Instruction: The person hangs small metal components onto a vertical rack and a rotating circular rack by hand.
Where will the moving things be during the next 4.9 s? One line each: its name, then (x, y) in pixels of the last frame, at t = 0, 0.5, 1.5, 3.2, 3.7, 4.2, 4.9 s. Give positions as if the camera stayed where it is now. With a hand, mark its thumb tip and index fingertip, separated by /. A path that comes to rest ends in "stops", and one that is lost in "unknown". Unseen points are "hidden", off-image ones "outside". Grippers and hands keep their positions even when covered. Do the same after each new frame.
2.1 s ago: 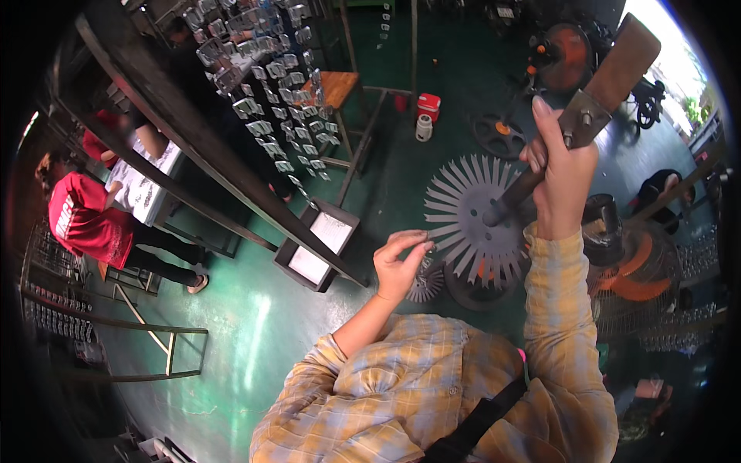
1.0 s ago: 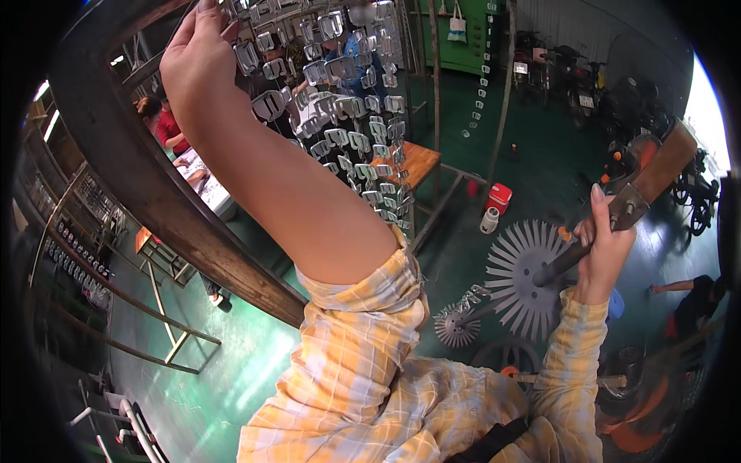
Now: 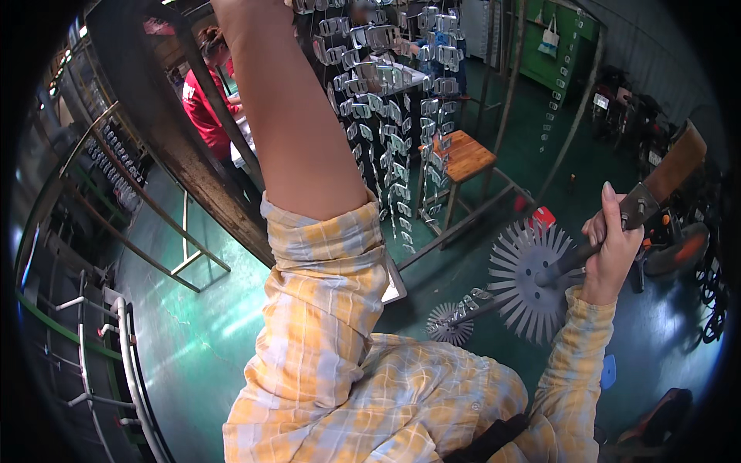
spoked circular rack with hooked pole: (544, 278) (544, 272) hidden (564, 266) (557, 263) stops
string of metal buckles: (361, 133) (386, 177) (459, 297) hidden hidden hidden hidden
string of metal buckles: hidden hidden hidden (447, 114) (466, 224) (479, 275) (483, 276)
left hand: outside (362, 98)/(357, 87) (474, 275)/(476, 270) outside (481, 169)/(481, 163) (485, 251)/(486, 245) (489, 257)/(490, 251)

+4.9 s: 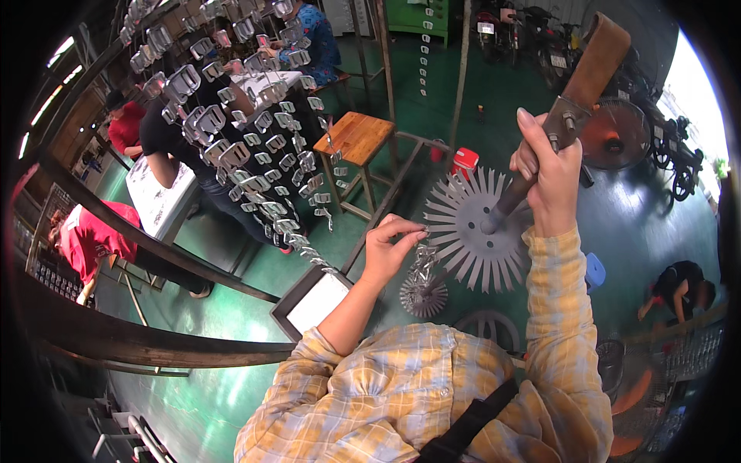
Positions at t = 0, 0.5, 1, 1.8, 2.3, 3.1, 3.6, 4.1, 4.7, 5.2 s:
string of metal buckles: hidden hidden hidden (253, 123) (361, 212) (416, 260) hidden hidden hidden hidden
string of metal buckles: hidden hidden hidden hidden hidden hidden hidden (203, 135) (266, 125) (362, 218)
left hand: (422, 235)/(421, 229) (301, 170)/(297, 159) outside outside (352, 160)/(350, 153) (413, 233)/(413, 227) (138, 49)/(130, 47) (139, 1)/outside (196, 19)/(193, 14) (354, 176)/(352, 165)

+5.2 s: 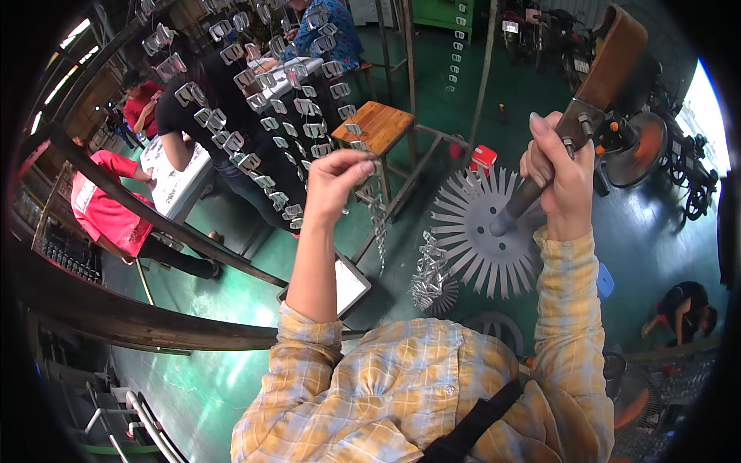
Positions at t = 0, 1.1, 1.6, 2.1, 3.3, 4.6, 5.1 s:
string of metal buckles: hidden hidden (217, 126) (204, 116) (371, 203) hidden hidden
left hand: (370, 167)/(369, 156) (401, 211)/(401, 196) (133, 9)/(132, 7) outside (362, 157)/(360, 147) (133, 57)/(126, 58) (150, 3)/(149, 2)
right hand: (534, 123)/(547, 143) (526, 134)/(537, 152) (531, 140)/(543, 158) (532, 141)/(543, 159) (539, 140)/(548, 160) (530, 151)/(538, 164) (536, 155)/(545, 170)

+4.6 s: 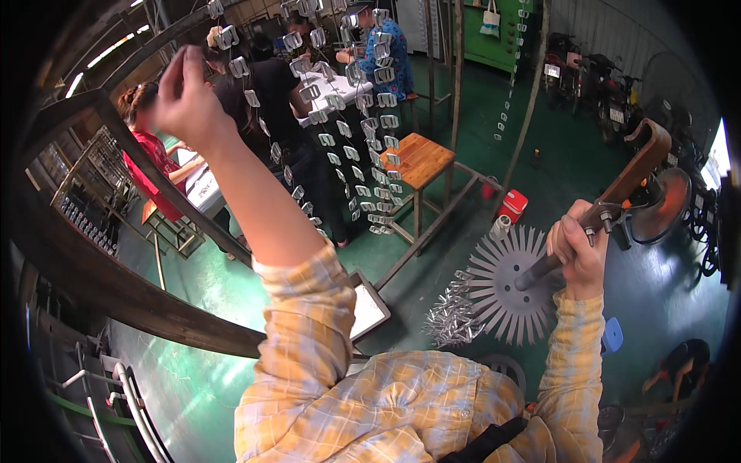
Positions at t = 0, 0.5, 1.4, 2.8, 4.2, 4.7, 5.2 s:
spoked circular rack with hooked pole: (522, 282) (532, 284) (525, 285) (528, 284) (504, 293) (505, 287) (495, 277)
string of metal buckles: (262, 127) (268, 127) (335, 196) (454, 304) hidden hidden hidden
string of metal buckles: hidden hidden hidden hidden hidden (318, 133) (312, 118)
left hand: (193, 51)/(185, 50) outside (302, 109)/(301, 100) (453, 272)/(459, 255) (532, 246)/(532, 224) (528, 243)/(529, 224) outside
right hand: (569, 221)/(573, 232) (573, 224)/(578, 237) (552, 241)/(557, 250) (554, 250)/(557, 254) (496, 279)/(502, 248) (532, 214)/(528, 211) (525, 214)/(524, 216)

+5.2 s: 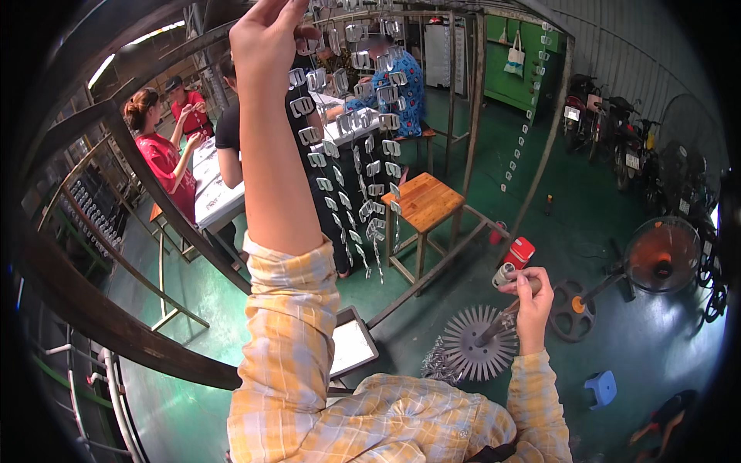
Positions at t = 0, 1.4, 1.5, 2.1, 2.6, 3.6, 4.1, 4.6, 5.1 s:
spoked circular rack with hooked pole: (483, 338) (479, 334) (480, 334) (495, 325) (492, 325) (490, 329) (489, 338) (493, 338) (497, 336)
string of metal buckles: (316, 156) (429, 287) (429, 292) (423, 320) (423, 342) hidden hidden hidden hidden
string of metal buckles: hidden hidden hidden hidden hidden hidden (385, 151) (394, 150) (413, 144)
left hand: outside (440, 242)/(439, 238) (441, 250)/(440, 245) (435, 298)/(434, 295) (437, 331)/(437, 327) (438, 314)/(440, 308) (367, 9)/(360, 0) outside outside
right hand: (523, 276)/(521, 278) (541, 276)/(538, 279) (542, 276)/(539, 279) (537, 284)/(535, 284) (543, 282)/(540, 284) (537, 287)/(537, 289) (535, 286)/(535, 288) (532, 289)/(531, 292) (529, 289)/(530, 291)

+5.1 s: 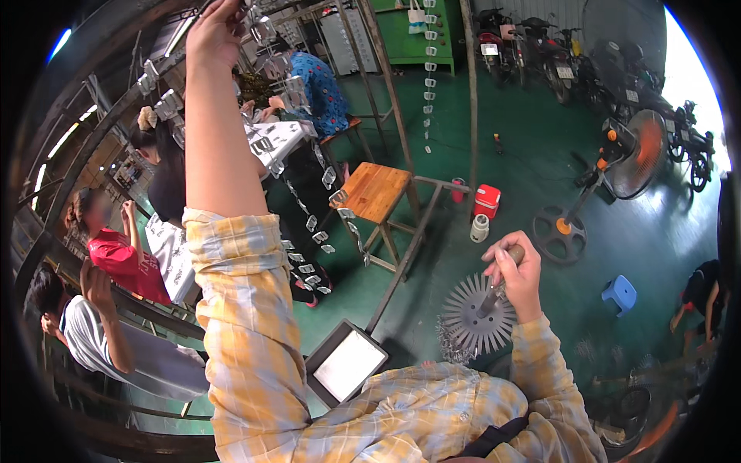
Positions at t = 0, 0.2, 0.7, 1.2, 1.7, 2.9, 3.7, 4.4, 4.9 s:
spoked circular rack with hooked pole: (483, 310) (482, 311) (476, 307) (470, 301) (467, 299) (477, 305) (487, 304) (481, 302) (472, 299)
string of metal buckles: (318, 150) (325, 166) (395, 231) (421, 298) (435, 327) hidden hidden hidden hidden
string of metal buckles: hidden hidden hidden (294, 210) (294, 210) (276, 175) (263, 139) (387, 233) (430, 310)
left hand: outside (251, 1)/(253, 1) (377, 167)/(375, 163) (423, 282)/(422, 278) (435, 315)/(436, 310) (187, 45)/(175, 48) (200, 19)/(193, 22) (370, 185)/(367, 177) (432, 297)/(432, 293)
right hand: (499, 250)/(500, 251) (500, 251)/(500, 254) (506, 248)/(506, 250) (508, 246)/(506, 247) (510, 243)/(507, 246) (505, 248)/(505, 250) (506, 252)/(509, 253) (513, 247)/(511, 248) (525, 243)/(521, 243)

